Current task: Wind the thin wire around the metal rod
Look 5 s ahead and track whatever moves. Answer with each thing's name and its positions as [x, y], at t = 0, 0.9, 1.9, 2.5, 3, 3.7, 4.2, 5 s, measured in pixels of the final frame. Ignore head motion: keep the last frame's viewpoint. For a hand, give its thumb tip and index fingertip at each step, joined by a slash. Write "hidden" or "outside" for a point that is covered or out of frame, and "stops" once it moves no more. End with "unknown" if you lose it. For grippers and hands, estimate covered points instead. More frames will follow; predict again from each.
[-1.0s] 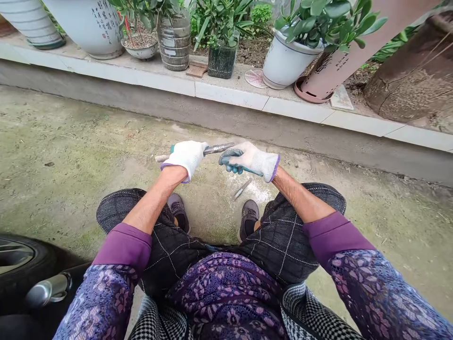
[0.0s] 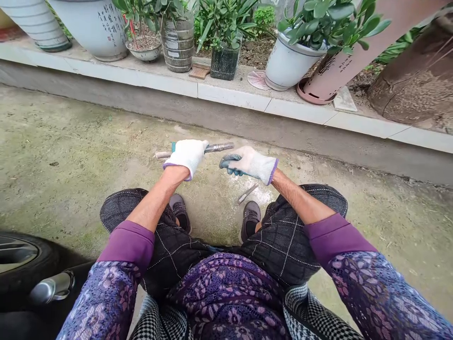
metal rod with wire coil: [196, 150] [220, 136] [221, 136] [214, 143] [220, 143] [205, 150] [208, 139] [210, 145]
thin wire: [217, 147] hidden hidden hidden [233, 141] [230, 151] [228, 148] [225, 141]
left hand: [203, 156]/[203, 153] [222, 143]/[222, 141] [235, 142]/[237, 136] [220, 147]/[215, 146] [229, 149]/[224, 145] [212, 153]/[212, 153] [222, 141]/[216, 140] [221, 150]/[217, 151]
right hand: [227, 166]/[221, 168] [227, 132]/[239, 138] [229, 129]/[237, 139] [237, 144]/[236, 149] [242, 141]/[235, 145] [236, 142]/[233, 145] [233, 143]/[231, 148] [233, 140]/[230, 142]

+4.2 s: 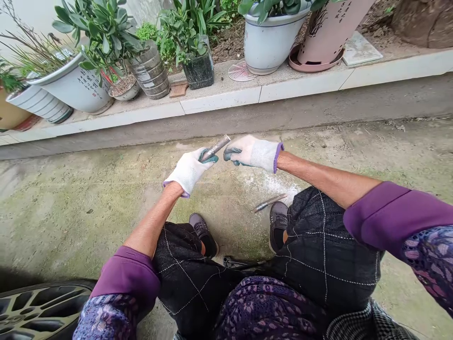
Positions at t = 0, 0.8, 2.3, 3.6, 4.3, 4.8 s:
metal rod with wire coil: [201, 161] [204, 168] [201, 178] [204, 160] [216, 157] [225, 155]
thin wire: [224, 166] [218, 161] [224, 175] hidden hidden [235, 140]
left hand: [215, 160]/[211, 158] [217, 171]/[215, 171] [209, 177]/[210, 178] [220, 165]/[218, 164] unknown

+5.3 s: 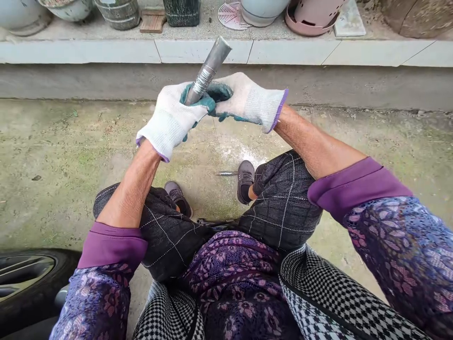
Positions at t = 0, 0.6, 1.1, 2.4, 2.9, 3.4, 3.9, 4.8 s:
metal rod with wire coil: [191, 96] [187, 121] [181, 134] [172, 99] [187, 102] [214, 68] [223, 67] [214, 121]
thin wire: [203, 79] [187, 104] [183, 112] [182, 53] [154, 54] [183, 48] [190, 58] [192, 118]
left hand: [209, 104]/[203, 108] [210, 120]/[207, 119] [202, 132]/[197, 132] [192, 80]/[189, 79] [187, 81]/[193, 101] [179, 83]/[175, 82] [192, 95]/[198, 85] [183, 101]/[190, 98]
right hand: [208, 116]/[205, 115] [186, 180]/[191, 174] [179, 193]/[178, 186] [151, 150]/[159, 144] [171, 121]/[182, 130] [220, 96]/[230, 93] [239, 83]/[236, 71] [226, 125]/[226, 117]

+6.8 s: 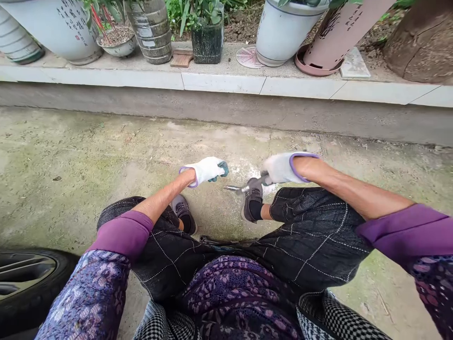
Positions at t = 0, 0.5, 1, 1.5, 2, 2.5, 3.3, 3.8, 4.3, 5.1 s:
metal rod with wire coil: hidden [244, 160] [254, 150] [250, 152] [259, 134] [256, 161] [255, 150] [248, 124] [247, 132] [245, 142]
thin wire: [244, 189] [223, 162] [235, 154] [237, 147] [240, 131] [240, 164] [240, 153] [240, 118] [235, 158] [225, 145]
slim metal rod with shiny tip: [235, 189] [235, 189] [235, 189] [239, 177] [226, 185] stops
left hand: [227, 177]/[227, 177] [232, 173]/[234, 175] [230, 176]/[232, 177] [229, 157]/[234, 158] [230, 158]/[235, 158] [227, 158]/[232, 159] [233, 154]/[238, 155] [235, 149]/[242, 149] [221, 160]/[226, 160] [214, 151]/[220, 151]

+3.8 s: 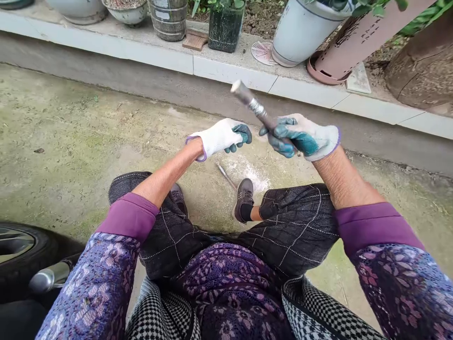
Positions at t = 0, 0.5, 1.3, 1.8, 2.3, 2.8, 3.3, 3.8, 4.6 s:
metal rod with wire coil: [263, 116] [258, 125] [253, 136] [247, 119] [249, 135] [251, 152] [261, 109] [253, 138] [254, 138]
thin wire: [254, 110] [241, 150] [234, 135] [230, 111] [227, 161] [231, 155] [240, 102] [234, 136] [236, 135]
left hand: [243, 141]/[250, 142] [227, 150]/[232, 152] [222, 140]/[228, 141] [228, 132]/[237, 129] [220, 151]/[223, 154] [219, 143]/[224, 145] [228, 141]/[232, 142] [224, 145]/[224, 149] [232, 150]/[231, 153]

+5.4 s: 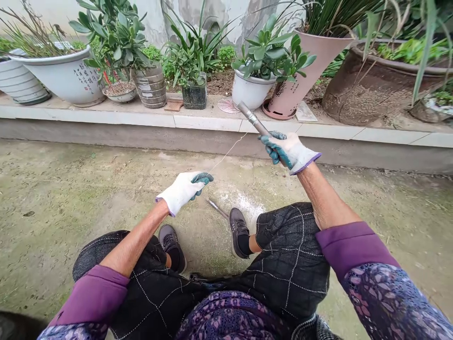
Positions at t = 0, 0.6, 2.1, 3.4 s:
metal rod with wire coil: [263, 131] [249, 139] [237, 175] [239, 201]
thin wire: [229, 151] [228, 143] [222, 175] [223, 206]
left hand: [206, 184]/[212, 181] [215, 173]/[219, 172] [215, 186]/[217, 186] [213, 180]/[217, 181]
right hand: [259, 140]/[259, 140] [246, 148]/[246, 147] [241, 182]/[244, 179] [248, 202]/[252, 198]

